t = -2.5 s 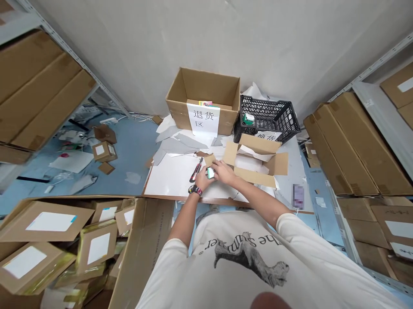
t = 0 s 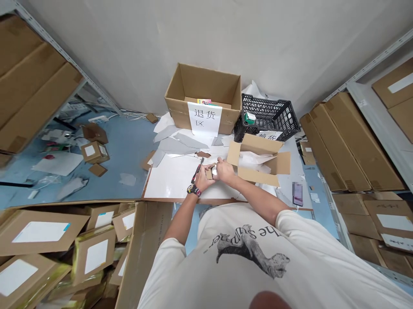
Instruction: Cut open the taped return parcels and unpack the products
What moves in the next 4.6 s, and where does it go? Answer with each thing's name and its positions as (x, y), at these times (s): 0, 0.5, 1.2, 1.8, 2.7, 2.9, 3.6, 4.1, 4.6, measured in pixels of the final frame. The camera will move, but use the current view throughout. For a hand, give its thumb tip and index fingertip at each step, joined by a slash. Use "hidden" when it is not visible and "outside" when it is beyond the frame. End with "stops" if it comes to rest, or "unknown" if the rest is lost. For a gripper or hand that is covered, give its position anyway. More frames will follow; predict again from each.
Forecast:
cream bottle: (215, 172) (227, 155) (240, 162) (244, 164) (222, 161) (226, 162) (219, 166) (217, 169) hidden
left hand: (217, 179)/(209, 170) (204, 173)/(203, 159) (229, 170)/(231, 163) (235, 176)/(233, 166) (221, 177)/(212, 164) (219, 178)/(210, 168) (217, 176)/(208, 167) stops
right hand: (216, 175)/(216, 170) (242, 149)/(244, 132) (252, 148)/(245, 134) (251, 154)/(245, 137) (229, 159)/(232, 146) (232, 161)/(236, 148) (224, 166)/(217, 153) (219, 176)/(212, 169) (213, 172)/(208, 167)

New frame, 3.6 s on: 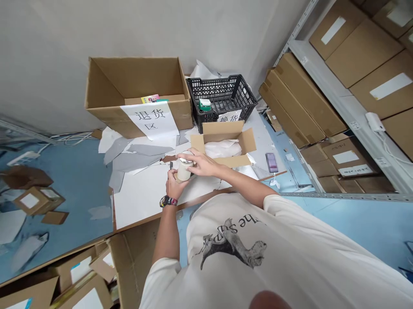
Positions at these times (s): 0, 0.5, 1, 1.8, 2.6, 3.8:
right hand: (190, 168)/(176, 158) (190, 179)/(179, 175) (183, 177)/(176, 173) (193, 166)/(190, 169) (189, 173)/(182, 167) (190, 178)/(190, 181)

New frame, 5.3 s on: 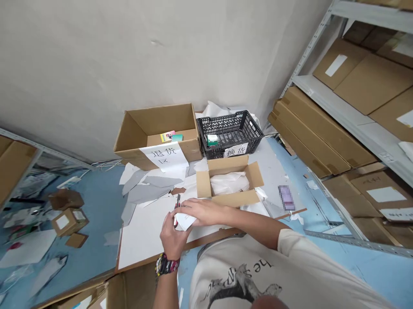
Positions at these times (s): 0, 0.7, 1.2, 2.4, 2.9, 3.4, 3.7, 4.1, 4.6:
green and white product box: (184, 221) (226, 131) (223, 142) stops
open carton with white padding: (229, 183) (232, 181) (231, 187) (263, 186) (407, 293) (349, 307) hidden hidden hidden
left hand: (191, 220)/(177, 212) (214, 173)/(207, 162) (205, 190)/(194, 183) (242, 197)/(238, 189) (354, 255)/(347, 254) (263, 219)/(257, 211) (198, 226)/(196, 222) (152, 225)/(157, 231) (157, 217)/(156, 216)
right hand: (189, 221)/(175, 214) (227, 136)/(224, 127) (234, 147)/(232, 136) (302, 205)/(303, 202) outside unknown

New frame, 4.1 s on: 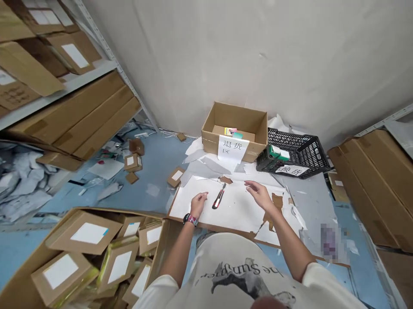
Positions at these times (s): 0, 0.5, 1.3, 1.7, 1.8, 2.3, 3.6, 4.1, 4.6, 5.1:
long parcel with clear tape: (87, 233) (87, 233) (87, 233) (91, 238) (85, 241) (51, 271) (213, 174) (220, 175) stops
parcel with narrow yellow tape: (63, 276) (63, 276) (63, 276) (63, 276) (63, 276) (63, 276) (63, 276) (63, 276) (75, 269) (86, 263)
left hand: (208, 194)/(206, 200) (209, 189)/(206, 188) (73, 257)/(69, 257) (73, 240)/(69, 243) (66, 253)/(60, 250) (56, 297)/(25, 289) unknown
right hand: (246, 188)/(244, 183) (235, 179)/(234, 177) (127, 256)/(127, 253) (88, 235)/(89, 222) (82, 231)/(92, 217) (76, 270)/(85, 237) (216, 196)/(206, 183) (187, 205)/(180, 198) (132, 255)/(121, 255) (147, 251)/(141, 249)

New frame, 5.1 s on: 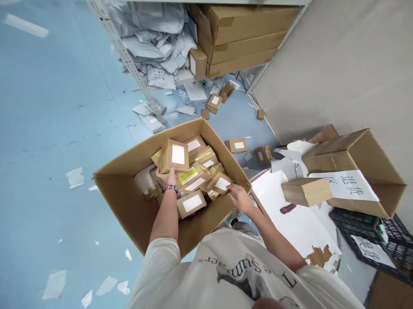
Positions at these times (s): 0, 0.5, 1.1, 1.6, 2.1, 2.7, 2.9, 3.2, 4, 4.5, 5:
long parcel with clear tape: (307, 191) (307, 191) (308, 187) (309, 190) (309, 190) (309, 190) (309, 190) (309, 190) (311, 187) (312, 185) (332, 236)
parcel with narrow yellow tape: (174, 157) (188, 173) (294, 163) (302, 171) stops
parcel with wide yellow tape: (194, 180) (194, 180) (194, 180) (194, 180) (194, 178) (188, 178) (195, 168) (259, 175) (269, 182) stops
left hand: (175, 166)/(158, 169) (184, 188)/(170, 181) (290, 176)/(282, 156) (280, 184)/(287, 173) (199, 184)/(189, 172) (189, 186)/(178, 172) (198, 181)/(182, 165) (259, 188)/(255, 166) (300, 200)/(301, 180) (310, 195)/(312, 176) (318, 237)/(334, 226)
right hand: (230, 195)/(224, 188) (224, 192)/(219, 185) (295, 195)/(302, 184) (297, 198)/(303, 187) (269, 183)/(268, 173) (258, 180)/(255, 174) (268, 182)/(263, 175) (299, 201)/(296, 193) (318, 231)/(316, 223) (322, 235)/(321, 228) (341, 260)/(340, 252)

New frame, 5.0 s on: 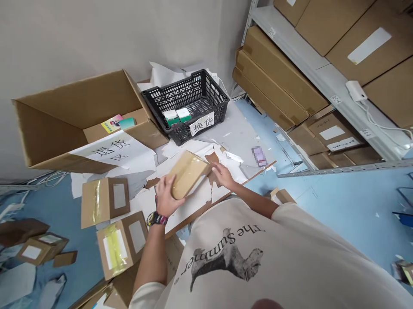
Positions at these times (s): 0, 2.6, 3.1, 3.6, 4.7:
long parcel with clear tape: (188, 174) (195, 184) stops
red and black utility knife: (157, 192) (210, 169) (211, 161) (191, 182) (192, 184)
right hand: (211, 169)/(207, 163) (203, 171)/(205, 169) (212, 166)/(212, 164) (193, 184)/(186, 181) (199, 183)/(192, 181)

